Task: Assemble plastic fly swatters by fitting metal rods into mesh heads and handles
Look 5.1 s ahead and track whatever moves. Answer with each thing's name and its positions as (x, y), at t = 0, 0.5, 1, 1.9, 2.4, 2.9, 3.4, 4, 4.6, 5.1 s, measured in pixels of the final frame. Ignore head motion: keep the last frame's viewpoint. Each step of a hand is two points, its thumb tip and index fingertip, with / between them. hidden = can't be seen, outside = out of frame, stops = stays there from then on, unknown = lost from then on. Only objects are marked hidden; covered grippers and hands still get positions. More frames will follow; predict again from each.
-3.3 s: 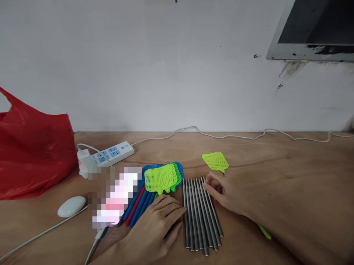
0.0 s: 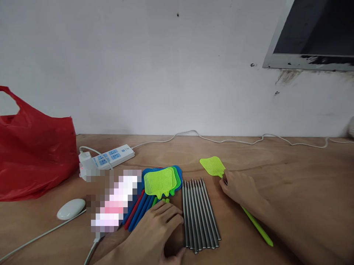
lime green mesh swatter head: (212, 166) (205, 157) (224, 155) (234, 170) (234, 170) (238, 170) (231, 151) (216, 152) (212, 153) (210, 153)
lime green plastic handle: (257, 225) (252, 221) (189, 208) (176, 210) (173, 212) (178, 217) (167, 208) (164, 210) (169, 218) (166, 225)
metal rod: (229, 188) (229, 189) (206, 185) (195, 195) (192, 197) (198, 200) (212, 195) (217, 204) (218, 206) (219, 207)
left hand: (181, 251)/(185, 234) (181, 249)/(187, 235) (177, 216)/(180, 232) (178, 213)/(173, 227) (178, 215)/(174, 227) (181, 222)/(176, 236) (172, 214)/(178, 198) (174, 209)/(175, 193) (173, 214)/(176, 212) (169, 213)/(171, 219)
right hand: (225, 179)/(227, 183) (216, 171)/(218, 175) (216, 169)/(212, 172) (210, 182)/(206, 185) (210, 182)/(203, 186) (210, 187)/(205, 193) (219, 170)/(217, 180) (215, 172)/(215, 185) (213, 174)/(213, 188) (213, 175)/(209, 184)

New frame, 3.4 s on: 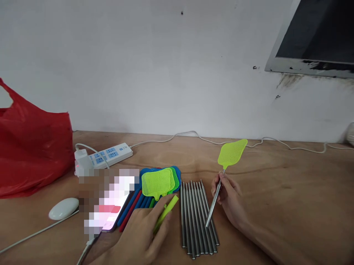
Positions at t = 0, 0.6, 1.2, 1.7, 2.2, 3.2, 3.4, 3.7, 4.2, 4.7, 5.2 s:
lime green mesh swatter head: (232, 153) (218, 153) (213, 154) (211, 155) (220, 162) (225, 172) (226, 173) (228, 172) (232, 169) (239, 165) (225, 170)
lime green plastic handle: (165, 212) (163, 213) (167, 221) (163, 228) (167, 209) stops
metal rod: (215, 200) (223, 208) (222, 210) (223, 211) (197, 211) (189, 206) (189, 205) (189, 204) (190, 202) (193, 200) (182, 223)
left hand: (169, 216)/(176, 200) (171, 211)/(173, 195) (171, 216)/(174, 214) (166, 215)/(168, 221) (176, 218)/(175, 229) (176, 222)/(168, 243) (175, 221)/(168, 242) (172, 218)/(170, 240) (174, 217)/(169, 239) (172, 218)/(169, 243) (184, 226)/(173, 240)
right hand: (219, 172)/(217, 182) (215, 174)/(214, 188) (213, 177)/(212, 191) (213, 177)/(208, 186) (211, 180)/(204, 182) (211, 181)/(210, 179) (212, 181)/(209, 182) (214, 179)/(213, 178) (209, 187)/(206, 184) (217, 179)/(218, 178) (210, 186)/(208, 185)

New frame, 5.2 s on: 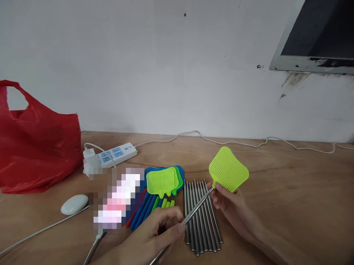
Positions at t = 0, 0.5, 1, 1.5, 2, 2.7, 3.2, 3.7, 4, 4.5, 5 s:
lime green mesh swatter head: (228, 169) (217, 180) (224, 174) (222, 173) (221, 181) (203, 199) (206, 197) (212, 174) (203, 177) (198, 189) (197, 180)
metal rod: (186, 220) (178, 224) (184, 218) (183, 217) (183, 215) hidden hidden (166, 236) (159, 234) (156, 229) (161, 229)
left hand: (188, 223)/(178, 237) (188, 215)/(179, 236) (189, 218)/(178, 237) (188, 215)/(182, 235) (186, 216)/(173, 238) (191, 216)/(184, 233) (193, 215)/(182, 240) (186, 210)/(179, 235) (178, 200)/(179, 229) (176, 198)/(179, 200) (172, 200)/(177, 190)
right hand: (214, 185)/(212, 184) (208, 188)/(205, 194) (217, 179)/(219, 187) (213, 184)/(213, 197) (211, 189)/(216, 209) (207, 199)/(212, 216) (211, 197)/(214, 205) (218, 174)/(222, 185) (215, 174)/(213, 185) (210, 177)/(207, 181) (211, 178)/(210, 184)

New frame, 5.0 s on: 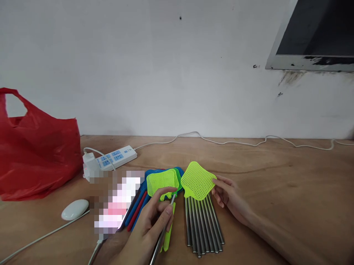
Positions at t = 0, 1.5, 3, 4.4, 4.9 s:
lime green mesh swatter head: (197, 181) (183, 204) (180, 195) (165, 176) (164, 178)
metal rod: (162, 232) (184, 224) (214, 190) (218, 213) (217, 213)
left hand: (172, 202)/(177, 192) (173, 194)/(166, 194) (179, 212)/(173, 187) (169, 196)/(171, 184) (171, 205)/(159, 221)
right hand: (211, 179)/(211, 185) (197, 220)/(196, 225) (216, 191)/(214, 188) (212, 197)/(206, 190) (215, 186)/(232, 199)

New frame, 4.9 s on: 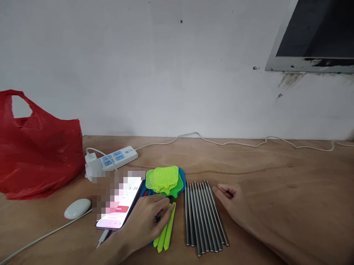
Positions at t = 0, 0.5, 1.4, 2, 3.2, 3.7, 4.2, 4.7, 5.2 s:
lime green plastic handle: (169, 227) (169, 227) (174, 238) (180, 225) (209, 188) (207, 188) (208, 188) (202, 191) (187, 203)
metal rod: (187, 213) (187, 213) (187, 213) (187, 213) (181, 213) (179, 214) (173, 209) (195, 191) (207, 203)
left hand: (171, 205)/(160, 220) (176, 216)/(161, 231) (177, 237)/(170, 236) (180, 229)/(175, 232) (179, 239)/(182, 237) (170, 243)/(173, 238) (170, 218)/(165, 222) (179, 202)/(168, 208) (184, 211)/(182, 200)
right hand: (215, 187)/(232, 199) (211, 205)/(232, 218) (208, 199)/(227, 213) (205, 200)/(211, 210) (216, 177)/(218, 182) (215, 177)/(218, 182) (216, 176)/(218, 181) (213, 181)/(213, 186) (203, 204)/(202, 201)

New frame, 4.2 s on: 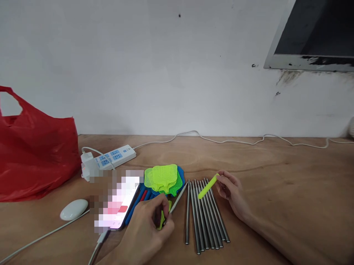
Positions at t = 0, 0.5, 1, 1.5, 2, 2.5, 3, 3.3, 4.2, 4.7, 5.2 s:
lime green mesh swatter head: (164, 177) (164, 177) (164, 177) (164, 177) (164, 177) (164, 177) (164, 177) (164, 177) (173, 180) (178, 193) (169, 187)
lime green plastic handle: (209, 186) (201, 189) (188, 202) (183, 197) (181, 197) (185, 202) (219, 212) (239, 222) (242, 227) (246, 229) (254, 229)
metal rod: (173, 208) (194, 190) (207, 201) (205, 193) (214, 179) (209, 188) (222, 187) (225, 191) (218, 198) (214, 204) (218, 202)
left hand: (170, 218)/(165, 222) (179, 201)/(167, 208) (184, 210)/(182, 198) (178, 199)/(177, 203) (177, 199)/(175, 207) (184, 209)/(179, 213) (185, 229)/(192, 229) (181, 223)/(188, 227) (171, 202)/(174, 186) (167, 200)/(180, 197) (154, 195)/(176, 189)
right hand: (215, 174)/(217, 179) (212, 179)/(213, 184) (203, 202)/(202, 199) (213, 181)/(209, 186) (222, 170)/(219, 175) (212, 183)/(206, 186) (220, 170)/(219, 183) (216, 172)/(211, 184) (207, 182)/(205, 195) (202, 193)/(199, 194) (208, 192)/(198, 192)

